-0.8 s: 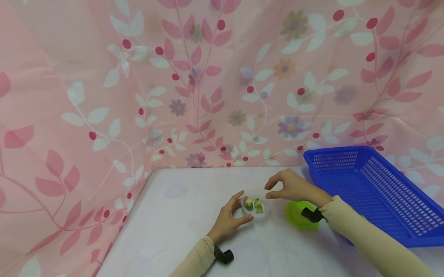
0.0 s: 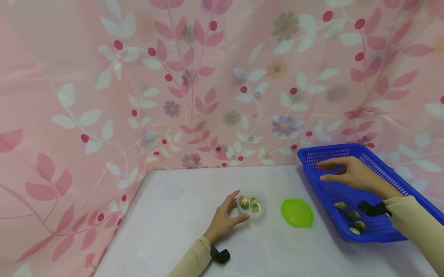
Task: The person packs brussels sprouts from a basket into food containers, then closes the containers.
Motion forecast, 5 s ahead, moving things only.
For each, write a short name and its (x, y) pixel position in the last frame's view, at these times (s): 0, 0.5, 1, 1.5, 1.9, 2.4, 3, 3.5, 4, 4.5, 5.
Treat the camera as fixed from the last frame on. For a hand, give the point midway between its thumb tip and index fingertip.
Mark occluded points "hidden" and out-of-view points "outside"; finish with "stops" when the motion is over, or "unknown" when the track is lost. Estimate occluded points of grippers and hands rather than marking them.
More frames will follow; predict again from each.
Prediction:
brussels sprout: hidden hidden hidden hidden hidden (334, 202) (328, 186) (323, 176) (309, 179) (301, 178) (282, 184)
right hand: (319, 174) (328, 194) (333, 209) (339, 215) (337, 213) (331, 204) (327, 188) (323, 177) (309, 179) (301, 179) (282, 186)

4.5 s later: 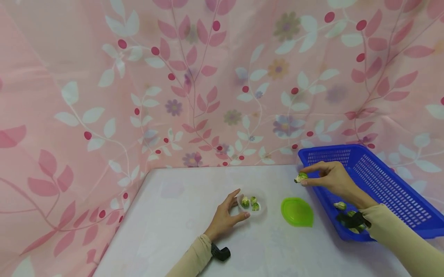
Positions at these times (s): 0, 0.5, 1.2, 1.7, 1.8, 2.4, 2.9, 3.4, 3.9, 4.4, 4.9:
brussels sprout: (301, 178) (283, 183) (261, 194) (255, 201) (253, 201) (250, 203) stops
right hand: (301, 178) (282, 185) (259, 195) (252, 202) (251, 202) (247, 206) (245, 206) (246, 207) stops

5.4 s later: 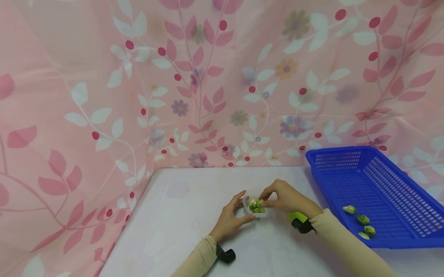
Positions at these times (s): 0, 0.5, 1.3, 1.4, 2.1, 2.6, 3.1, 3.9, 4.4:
brussels sprout: (350, 210) (350, 210) (350, 210) (350, 210) (349, 210) (349, 208) (349, 208) (342, 199) (338, 187)
right hand: (260, 204) (297, 180) (333, 194) (336, 200) (343, 210) (346, 211) (348, 211) (339, 201) (337, 189)

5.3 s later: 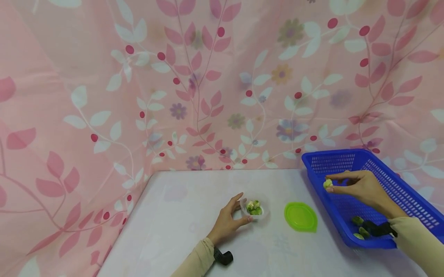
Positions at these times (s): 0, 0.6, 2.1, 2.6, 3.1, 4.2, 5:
brussels sprout: (328, 184) (313, 183) (268, 200) (263, 204) (262, 204) stops
right hand: (328, 185) (313, 184) (264, 202) (260, 205) (259, 205) (255, 203) (254, 202)

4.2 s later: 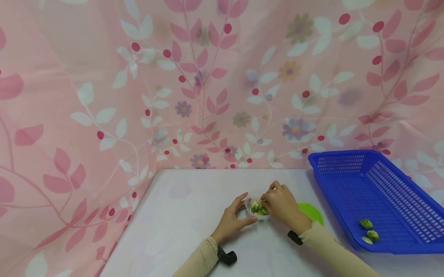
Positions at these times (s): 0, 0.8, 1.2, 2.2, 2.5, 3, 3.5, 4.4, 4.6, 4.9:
brussels sprout: (366, 224) (366, 224) (366, 224) (366, 224) (366, 224) (367, 224) (367, 224) (362, 215) (361, 213) (358, 203)
right hand: (260, 203) (259, 202) (266, 194) (340, 187) (350, 204) (359, 218) (367, 224) (364, 217) (363, 215) (358, 205)

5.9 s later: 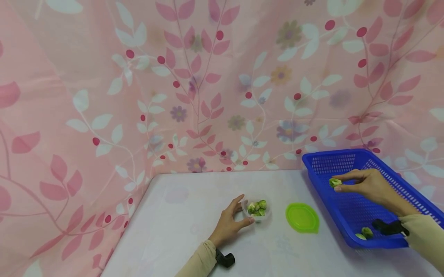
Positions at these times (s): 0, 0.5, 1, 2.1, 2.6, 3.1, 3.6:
brussels sprout: (335, 183) (318, 184) (292, 188) (261, 198) (256, 199) stops
right hand: (336, 184) (317, 186) (291, 191) (259, 199) (254, 201) stops

